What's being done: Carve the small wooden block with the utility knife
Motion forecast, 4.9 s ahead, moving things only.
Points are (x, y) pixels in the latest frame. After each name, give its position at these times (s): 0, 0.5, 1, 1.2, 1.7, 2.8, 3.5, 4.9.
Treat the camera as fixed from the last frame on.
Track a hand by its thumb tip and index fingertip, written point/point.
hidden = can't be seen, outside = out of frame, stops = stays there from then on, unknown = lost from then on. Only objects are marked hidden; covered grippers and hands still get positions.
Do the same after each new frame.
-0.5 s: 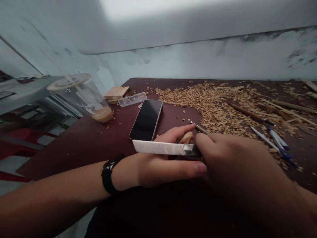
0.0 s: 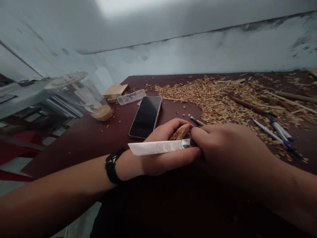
utility knife: (178, 144) (179, 147) (187, 136) (188, 135) (180, 128) (179, 136) (196, 146) (185, 147)
small carved wooden block: (181, 133) (179, 135) (180, 127) (180, 126) (178, 131) (180, 127) (178, 132) (174, 134)
left hand: (200, 156)/(197, 130) (201, 158)/(197, 129) (214, 148)/(190, 131) (215, 149)/(190, 130) (206, 138)/(193, 129) (204, 140)/(192, 126) (204, 152)/(186, 123) (199, 143)/(183, 133)
right hand: (204, 144)/(199, 146) (209, 146)/(202, 149) (219, 142)/(219, 151) (220, 147)/(216, 154) (208, 134)/(208, 140) (196, 141)/(200, 143) (208, 144)/(215, 143) (201, 147)/(209, 151)

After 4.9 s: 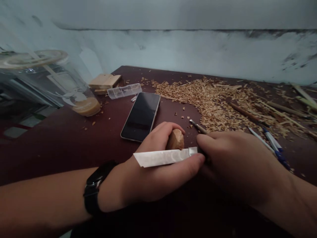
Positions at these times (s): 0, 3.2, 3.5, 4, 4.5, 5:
utility knife: (184, 154) (179, 155) (177, 154) (177, 151) (177, 152) (180, 145)
small carved wooden block: (176, 141) (180, 141) (180, 141) (188, 141) (188, 139) (184, 133)
left hand: (206, 156)/(186, 141) (205, 178)/(201, 129) (204, 171)/(200, 142) (202, 191)/(210, 140) (210, 175)/(211, 126) (214, 160)/(200, 131)
right hand: (202, 154)/(210, 161) (206, 153)/(197, 157) (201, 151)/(200, 157) (204, 157)/(198, 156) (211, 158)/(202, 161) (213, 147)/(212, 151)

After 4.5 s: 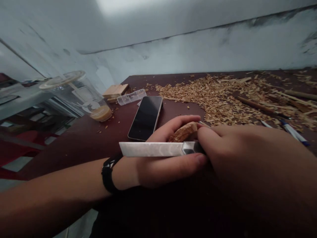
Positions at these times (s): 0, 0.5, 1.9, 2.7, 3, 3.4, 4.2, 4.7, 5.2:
utility knife: (178, 149) (182, 142) (186, 134) (190, 146) (189, 141) (191, 135) (191, 135) (187, 138) (185, 136)
small carved wooden block: (185, 134) (181, 128) (172, 123) (180, 131) (177, 129) (175, 125) (172, 124) (177, 128) (176, 127)
left hand: (206, 167)/(207, 120) (212, 153)/(198, 125) (210, 144)/(179, 126) (200, 156)/(186, 128) (201, 151)/(184, 129) (208, 145)/(180, 129) (206, 149)/(176, 131) (204, 144)/(184, 130) (208, 146)/(183, 130)
right hand: (214, 153)/(205, 157) (215, 142)/(214, 146) (211, 136)/(206, 142) (220, 142)/(220, 149) (218, 138)/(218, 147) (227, 143)/(220, 149) (213, 147)/(211, 149) (219, 136)/(216, 143) (219, 145)/(211, 151)

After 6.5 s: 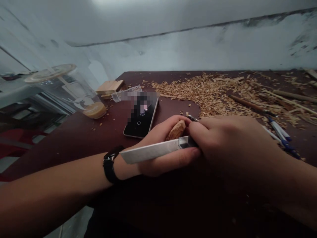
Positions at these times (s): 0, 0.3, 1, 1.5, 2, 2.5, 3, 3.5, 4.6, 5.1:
utility knife: (175, 145) (174, 147) (181, 135) (177, 142) (179, 131) (183, 147) (184, 135) (186, 145) (183, 136) (185, 132)
small carved wooden block: (176, 131) (175, 132) (175, 126) (179, 130) (174, 134) (178, 134) (173, 126) (179, 133) (172, 126) (169, 131)
left hand: (204, 155)/(200, 132) (200, 159)/(195, 123) (213, 146)/(188, 128) (207, 147)/(190, 131) (202, 136)/(185, 129) (207, 153)/(187, 135) (202, 140)/(181, 130) (203, 152)/(187, 133) (201, 144)/(178, 128) (205, 144)/(176, 129)
right hand: (207, 137)/(203, 144) (205, 138)/(196, 142) (213, 138)/(212, 145) (208, 138)/(208, 144) (209, 136)/(205, 145) (209, 144)/(210, 151) (218, 144)/(209, 146) (212, 141)/(211, 148) (214, 142)/(204, 146) (216, 144)/(207, 151)

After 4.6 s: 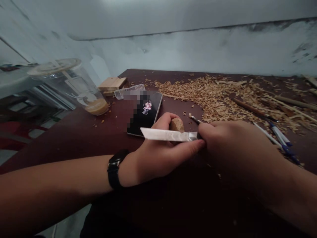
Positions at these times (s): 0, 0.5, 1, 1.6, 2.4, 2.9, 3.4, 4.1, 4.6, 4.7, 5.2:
utility knife: (185, 137) (187, 132) (183, 141) (178, 149) (180, 126) (174, 151) (181, 153) (179, 126) (181, 153) (182, 152) (193, 155)
small carved wooden block: (176, 126) (173, 131) (181, 131) (181, 136) (175, 134) (185, 145) (179, 147) (164, 136) (181, 146) (183, 146) (184, 140)
left hand: (205, 145)/(182, 129) (209, 146)/(180, 129) (206, 157)/(194, 129) (203, 153)/(198, 134) (198, 138)/(193, 126) (218, 172)/(204, 135) (212, 166)/(186, 135) (185, 134)/(177, 123) (215, 171)/(193, 146) (216, 170)/(195, 146) (215, 156)/(187, 139)
right hand: (216, 144)/(206, 147) (218, 145)/(208, 152) (193, 148)/(204, 148) (206, 144)/(204, 149) (185, 141)/(191, 133) (193, 151)/(191, 148) (200, 149)/(200, 150) (182, 141)/(196, 140) (197, 166)/(200, 159) (201, 163)/(202, 157) (221, 150)/(220, 161)

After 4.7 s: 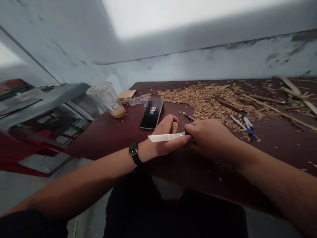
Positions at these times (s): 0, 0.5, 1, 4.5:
utility knife: (176, 136) (183, 137) (184, 136) (188, 123)
left hand: (192, 138)/(182, 129) (193, 133)/(179, 126) (193, 133)/(177, 126) (184, 143)/(186, 121)
right hand: (188, 140)/(190, 138) (201, 132)/(199, 138) (205, 137)/(199, 142) (178, 132)/(196, 135)

